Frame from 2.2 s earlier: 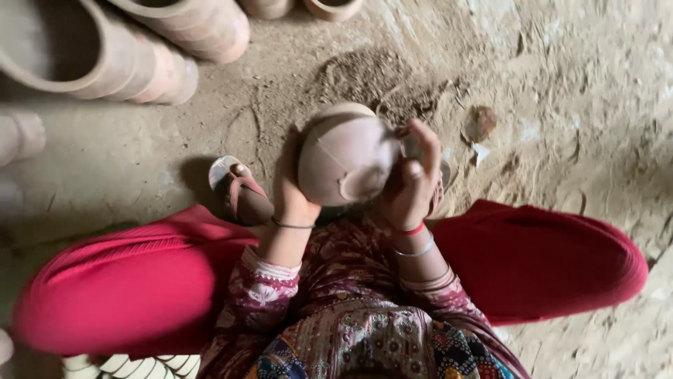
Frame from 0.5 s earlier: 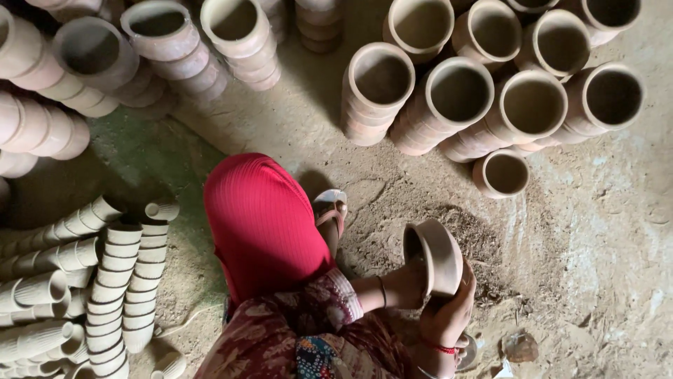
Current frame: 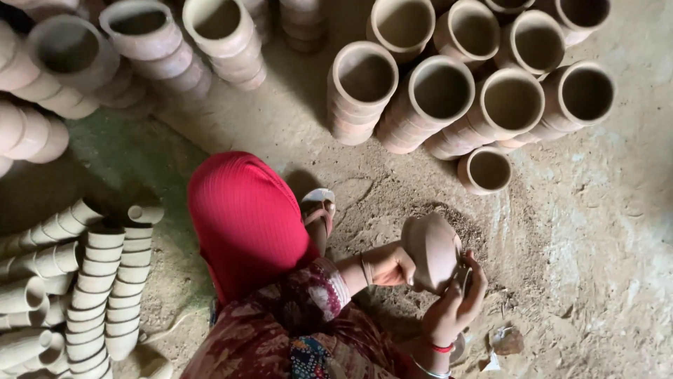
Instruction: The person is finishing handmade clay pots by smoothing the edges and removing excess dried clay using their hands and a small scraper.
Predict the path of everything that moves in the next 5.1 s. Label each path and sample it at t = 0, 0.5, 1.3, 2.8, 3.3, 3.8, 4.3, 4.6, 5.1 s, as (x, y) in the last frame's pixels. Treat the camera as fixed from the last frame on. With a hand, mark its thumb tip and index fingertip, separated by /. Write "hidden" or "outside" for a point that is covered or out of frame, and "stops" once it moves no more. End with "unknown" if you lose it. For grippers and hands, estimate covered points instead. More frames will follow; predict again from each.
small clay pot: (432, 253) (422, 273) (431, 273) (414, 272) (404, 225) (410, 214) (404, 217) (416, 219) (401, 243)
small metal ring scraper: (463, 278) hidden hidden hidden (452, 238) (471, 248) (436, 259) (448, 278) (457, 266)
left hand: (413, 276)/(435, 258) (399, 309)/(395, 309) (430, 308)/(447, 295) (389, 311)/(403, 312) (396, 266)/(420, 255) (374, 242)/(404, 219) (371, 255)/(391, 243) (389, 250)/(420, 231) (391, 287)/(409, 279)
right hand: (466, 288)/(472, 261) (460, 278)/(457, 251) (468, 282)/(462, 251) (466, 267)/(451, 237) (463, 249)/(464, 221) (495, 263)/(482, 229) (443, 274)/(448, 240) (456, 287)/(452, 263) (450, 243)/(447, 234)

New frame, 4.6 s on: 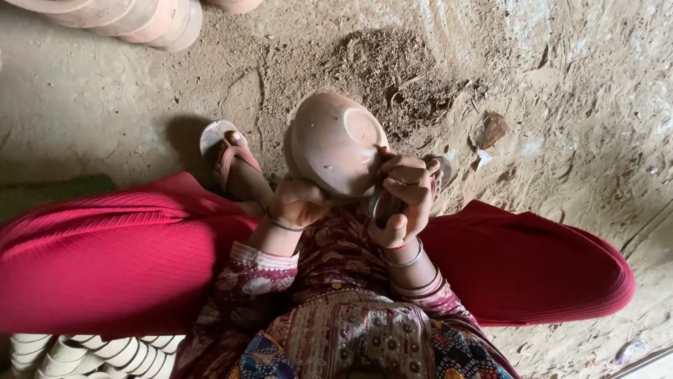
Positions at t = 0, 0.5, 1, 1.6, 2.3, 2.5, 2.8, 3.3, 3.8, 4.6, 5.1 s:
small clay pot: (335, 146) (349, 171) (345, 158) (344, 166) (330, 140) (339, 143) (360, 162) (351, 144) (361, 174) (336, 124) (362, 62)
small metal ring scraper: (385, 206) (398, 179) (409, 155) (406, 142) (402, 127) (397, 143) hidden hidden hidden (421, 139) (335, 153)
left hand: (323, 200)/(350, 155) (364, 222)/(377, 204) (337, 212)/(351, 182) (353, 215)/(365, 204) (281, 126)/(303, 115) (283, 130)/(304, 116) (315, 147)/(323, 160) (363, 178)/(356, 175) (338, 162)/(330, 174) (346, 152)/(346, 128) (380, 70)/(368, 41)
right hand: (393, 216)/(386, 183) (382, 154)/(377, 142) (445, 135)/(409, 134) (391, 145)/(385, 137) (428, 118)/(406, 101) (416, 126)/(390, 113) (431, 129)/(409, 111) (368, 167)/(374, 144) (415, 127)/(378, 114) (442, 141)/(424, 123) (364, 145)/(343, 140)

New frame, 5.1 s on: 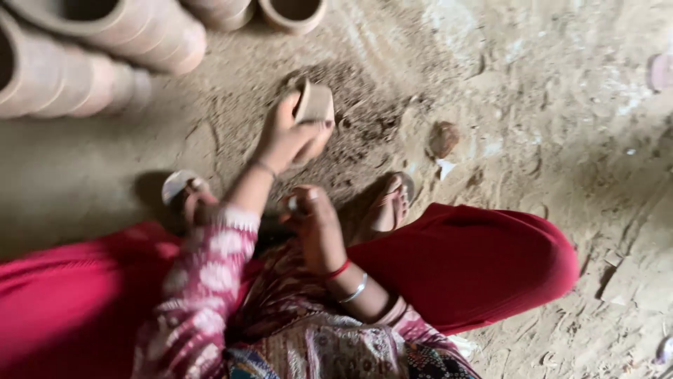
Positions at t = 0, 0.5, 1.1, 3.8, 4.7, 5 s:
small clay pot: (312, 116) outside outside (320, 11) stops
small metal ring scraper: (294, 204) (311, 195) (312, 196) (349, 215) (346, 208) (348, 197)
left hand: (326, 121)/(312, 98) (307, 21)/(307, 11) (307, 25)/(307, 12) unknown
right hand: (319, 192)/(300, 190) (322, 185)/(307, 184) (323, 185)/(309, 184) (356, 196)/(345, 201) (354, 191)/(347, 195) (356, 187)/(345, 187)

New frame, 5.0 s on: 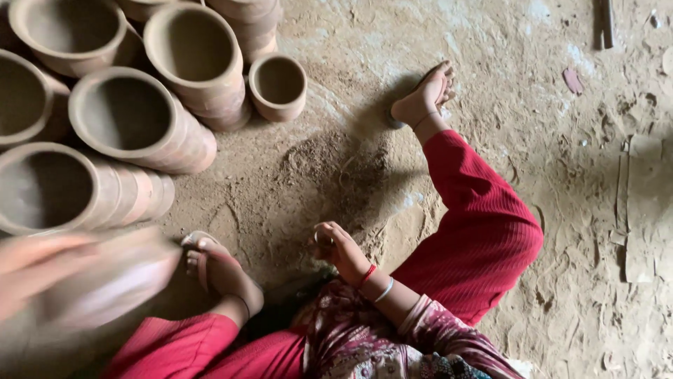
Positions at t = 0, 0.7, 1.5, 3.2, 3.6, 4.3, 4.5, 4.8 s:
small clay pot: hidden (283, 205) (293, 205) (297, 197) stops
right hand: (328, 227)/(319, 229) (316, 212)/(308, 199) (292, 187)/(290, 163) (318, 182)/(321, 169) (280, 181)/(268, 182) (317, 177)/(310, 169) (307, 180)/(303, 166) (305, 181)/(301, 165)

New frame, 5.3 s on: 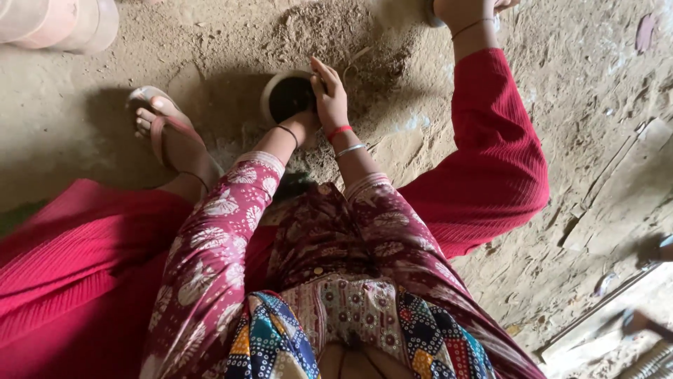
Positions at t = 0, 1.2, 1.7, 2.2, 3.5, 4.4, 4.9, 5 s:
small clay pot: (293, 101) (291, 99) (291, 105) (279, 101) (292, 80) (296, 83) stops
small metal ring scraper: hidden (332, 96) (332, 94) (332, 93) (326, 103) (325, 108) (344, 95) (336, 103)
left hand: (306, 140)/(316, 130) (305, 142)/(311, 130) (303, 140)/(316, 114) (317, 106)/(307, 108) (281, 100)/(305, 55) (303, 92)/(318, 61) (309, 103)/(314, 60) (308, 102)/(311, 62)
right hand: (312, 79)/(311, 58) (340, 85)/(336, 93) (329, 85)/(321, 66) (337, 82)/(333, 56) (310, 112)/(316, 82) (308, 109)/(320, 95) (333, 100)/(333, 85) (326, 111)/(326, 93)

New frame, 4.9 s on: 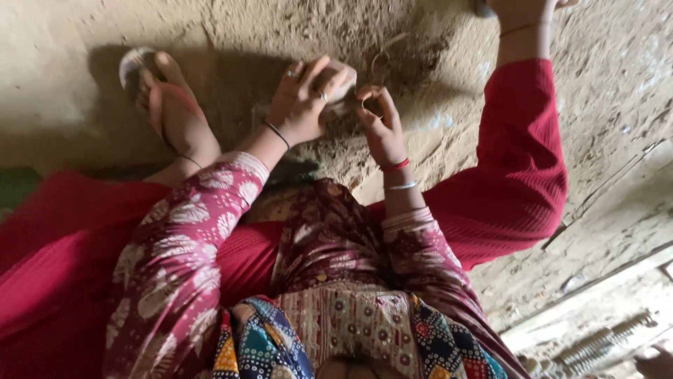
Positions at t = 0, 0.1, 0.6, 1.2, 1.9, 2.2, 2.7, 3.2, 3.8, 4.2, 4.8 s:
small clay pot: (321, 89) (322, 93) (319, 91) (316, 90) (315, 91) (315, 92) (320, 93) (312, 101) (302, 111) stops
small metal ring scraper: (371, 107) (363, 114) (346, 114) (347, 117) (354, 109) (343, 112) (354, 111) (341, 110) (345, 112) hidden hidden
left hand: (331, 111)/(346, 71) (331, 110)/(344, 73) (328, 92)/(344, 70) (322, 90)/(338, 71) (324, 112)/(339, 72) (326, 91)/(339, 73) (330, 106)/(341, 68) (319, 112)/(337, 69) (298, 84)/(312, 80) (322, 143)/(313, 99) (321, 149)/(322, 101)
right hand: (361, 111)/(361, 97) (354, 121)/(355, 104) (332, 119)/(343, 103) (331, 124)/(340, 106) (345, 118)/(350, 98) (327, 122)/(335, 104) (341, 126)/(345, 108) (330, 120)/(338, 108) (351, 96)/(349, 96) (332, 74)/(328, 74) (293, 69)/(304, 66)

